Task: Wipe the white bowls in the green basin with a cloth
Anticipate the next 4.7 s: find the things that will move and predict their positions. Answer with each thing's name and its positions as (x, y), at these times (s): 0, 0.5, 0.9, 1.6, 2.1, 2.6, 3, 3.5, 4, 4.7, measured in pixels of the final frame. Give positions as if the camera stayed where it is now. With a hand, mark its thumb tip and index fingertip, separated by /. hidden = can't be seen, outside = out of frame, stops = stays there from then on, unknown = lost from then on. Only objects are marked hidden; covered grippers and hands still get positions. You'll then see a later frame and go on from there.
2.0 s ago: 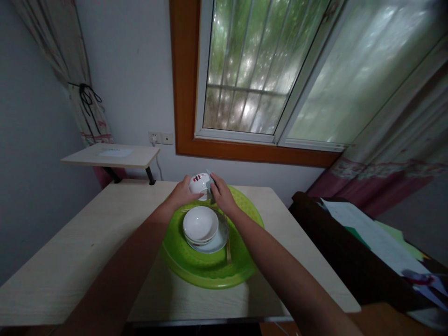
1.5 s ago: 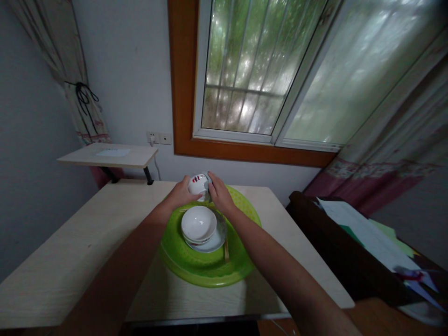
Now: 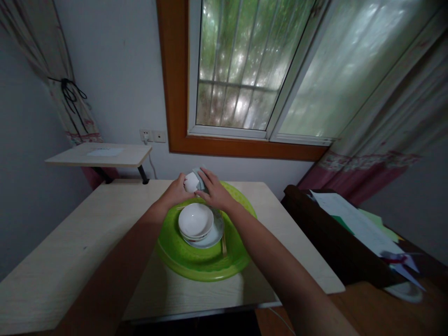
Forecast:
pale blue-grey cloth: (200, 178) (203, 187) (203, 174) (204, 184) (204, 175) (210, 191) (209, 182) (199, 172) (207, 182) (198, 173)
right hand: (196, 193)/(197, 172) (206, 180)/(204, 169) (196, 189)/(191, 176) (206, 181)/(202, 168) (201, 183)/(196, 172) (202, 185)/(209, 170) (200, 191)/(201, 172) (193, 194)/(186, 183) (206, 181)/(205, 167) (196, 192)/(189, 177)

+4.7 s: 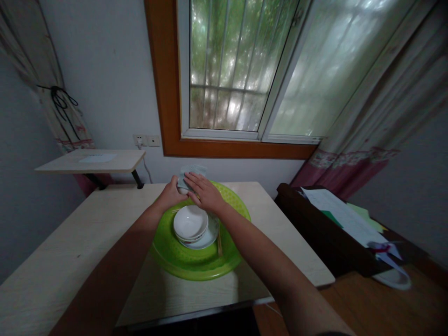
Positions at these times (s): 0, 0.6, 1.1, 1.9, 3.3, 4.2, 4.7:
pale blue-grey cloth: (190, 175) (206, 183) (196, 180) (203, 184) (193, 173) (206, 183) (198, 181)
right hand: (189, 194)/(182, 179) (194, 193)/(200, 171) (195, 194)/(192, 175) (204, 179)/(200, 172) (193, 187)/(189, 175) (194, 188)/(201, 170) (191, 193)/(193, 174)

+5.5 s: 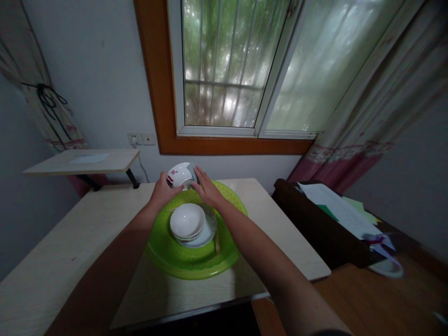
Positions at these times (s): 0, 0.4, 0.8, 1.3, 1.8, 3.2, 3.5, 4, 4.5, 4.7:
white bowl with red pattern: (181, 175) (178, 178) (177, 174) (183, 184) (184, 180) (186, 176) (187, 176) (185, 182) (179, 178) (177, 174)
pale blue-grey cloth: (193, 174) (183, 171) (192, 175) (190, 173) (195, 176) (200, 187) (202, 184) (198, 183) (187, 172) (187, 174)
right hand: (193, 184)/(193, 166) (184, 195)/(176, 180) (190, 186)/(192, 167) (184, 193)/(180, 177) (197, 177)/(192, 167) (190, 185)/(198, 167) (191, 184)/(197, 166) (192, 187)/(191, 169) (182, 193)/(174, 183) (189, 183)/(186, 169)

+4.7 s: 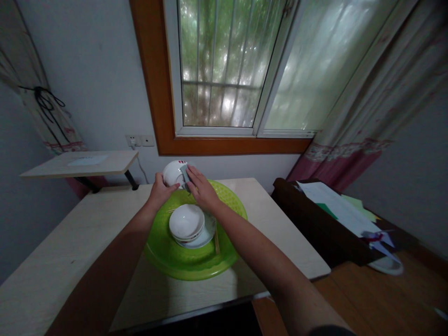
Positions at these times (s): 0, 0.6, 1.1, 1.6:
white bowl with red pattern: (176, 175) (183, 183) (179, 179) (183, 181)
pale blue-grey cloth: (186, 175) (192, 181) (186, 176) (199, 188)
left hand: (179, 184)/(167, 178) (186, 194)/(176, 184) (180, 186)/(171, 180) (181, 187)/(173, 180)

